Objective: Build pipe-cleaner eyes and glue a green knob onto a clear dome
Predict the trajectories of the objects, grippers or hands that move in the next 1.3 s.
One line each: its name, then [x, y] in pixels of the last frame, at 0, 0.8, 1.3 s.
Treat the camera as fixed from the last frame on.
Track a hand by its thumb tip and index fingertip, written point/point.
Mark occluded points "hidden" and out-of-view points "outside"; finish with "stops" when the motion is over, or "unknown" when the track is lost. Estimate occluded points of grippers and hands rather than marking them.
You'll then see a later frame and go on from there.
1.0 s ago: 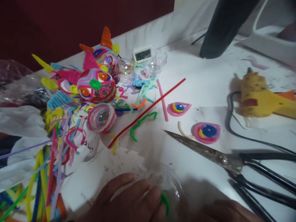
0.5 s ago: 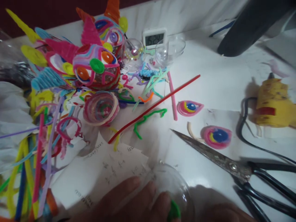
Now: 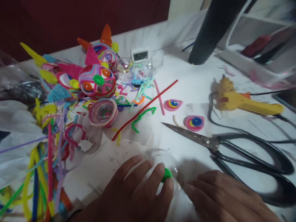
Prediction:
left hand: [160, 193]/[168, 183] [145, 186]/[154, 180] [139, 185]/[150, 181]
right hand: outside/[187, 194] [204, 188]/[199, 189] [208, 194]/[201, 190]

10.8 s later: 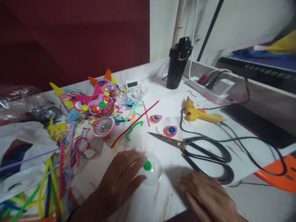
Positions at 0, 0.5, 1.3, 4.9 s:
green pipe-cleaner knob: [148, 165] [148, 165] [147, 165] [135, 160]
left hand: [140, 174]/[146, 161] [144, 174]/[150, 160] [143, 172]/[149, 159] [131, 155]/[134, 151]
right hand: [192, 192]/[180, 189] [200, 191]/[190, 190] [209, 163]/[200, 161] unknown

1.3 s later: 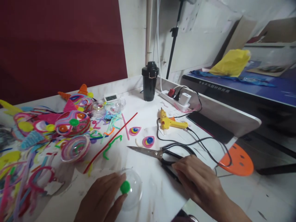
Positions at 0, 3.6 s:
green pipe-cleaner knob: [125, 187] [111, 185]
left hand: [119, 198]/[126, 179] [105, 180]/[111, 173]

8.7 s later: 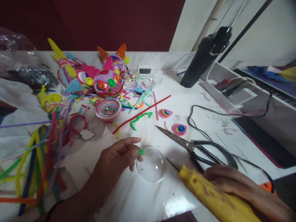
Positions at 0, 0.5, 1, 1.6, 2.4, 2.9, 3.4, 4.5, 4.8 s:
green pipe-cleaner knob: [142, 152] [142, 153] [140, 152] [146, 176] [140, 183] [145, 186] [158, 162] [158, 157] [158, 156]
yellow hot glue gun: hidden [190, 200] [210, 176] [218, 142] [221, 143] [223, 143] [220, 142] [218, 147] [219, 147]
left hand: [140, 148]/[141, 143] [141, 148]/[141, 142] [140, 146]/[139, 138] [142, 150]/[143, 140] [139, 187]/[141, 184] [141, 183]/[145, 183] [154, 163]/[157, 159] [156, 180]/[163, 163] [156, 184]/[159, 162]

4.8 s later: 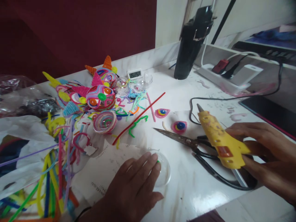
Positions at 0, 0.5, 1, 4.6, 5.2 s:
yellow hot glue gun: [222, 142] [219, 142] [222, 142] [209, 209] [210, 211]
left hand: [159, 192]/[159, 168] [156, 187]/[159, 169] [154, 191]/[158, 171] [151, 166]/[159, 160] [151, 167]/[159, 160]
right hand: [236, 149]/[227, 135] [236, 151]/[226, 136] [238, 150]/[229, 137] outside/[208, 189] outside/[211, 189]

